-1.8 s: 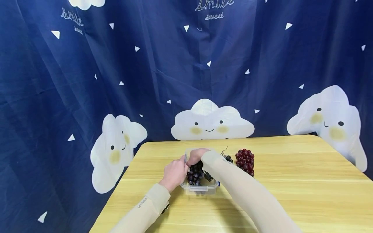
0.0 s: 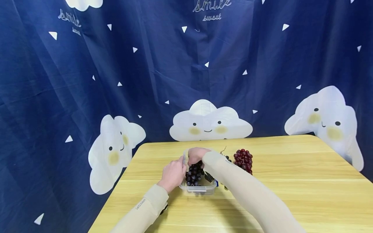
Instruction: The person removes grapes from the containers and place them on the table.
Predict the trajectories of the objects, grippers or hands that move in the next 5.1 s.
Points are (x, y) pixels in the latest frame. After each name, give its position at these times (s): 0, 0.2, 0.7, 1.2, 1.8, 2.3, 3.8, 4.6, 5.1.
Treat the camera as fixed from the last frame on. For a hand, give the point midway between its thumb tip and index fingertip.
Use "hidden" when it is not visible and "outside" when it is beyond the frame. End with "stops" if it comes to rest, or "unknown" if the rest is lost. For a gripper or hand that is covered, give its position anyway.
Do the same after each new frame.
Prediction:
dark purple grape bunch: (194, 173) (194, 172) (194, 172) (195, 171) (197, 169) (200, 166) (209, 148) (228, 146) (238, 148)
right hand: (190, 165) (190, 164) (190, 161) (188, 161) (190, 158) (191, 154) (203, 135) (222, 130) (231, 132)

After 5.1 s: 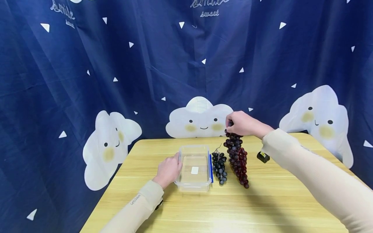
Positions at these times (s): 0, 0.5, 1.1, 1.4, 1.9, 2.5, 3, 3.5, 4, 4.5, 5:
dark purple grape bunch: (233, 146) (240, 147) (248, 149) (252, 151) (259, 156) (268, 161) (268, 164) (265, 163) (263, 161) stops
right hand: (227, 130) (235, 132) (243, 134) (247, 136) (255, 141) (263, 146) (264, 149) (261, 149) (258, 146) (256, 144) (255, 143)

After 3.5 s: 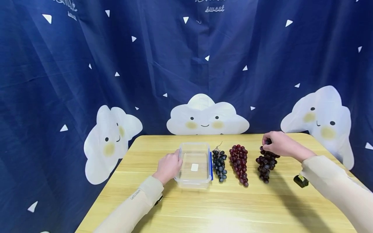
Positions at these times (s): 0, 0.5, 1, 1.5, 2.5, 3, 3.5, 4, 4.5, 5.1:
dark purple grape bunch: (266, 162) (264, 160) (264, 159) (263, 159) (259, 157) stops
right hand: (263, 148) (260, 145) (258, 143) (257, 142) (254, 143) (251, 137) (254, 139) (257, 146) (258, 150) (257, 152)

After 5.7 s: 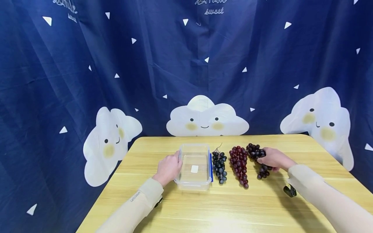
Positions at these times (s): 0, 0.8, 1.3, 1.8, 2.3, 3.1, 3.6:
right hand: (261, 155) (264, 161) (264, 165) (262, 161) (256, 152) (252, 153) (255, 154)

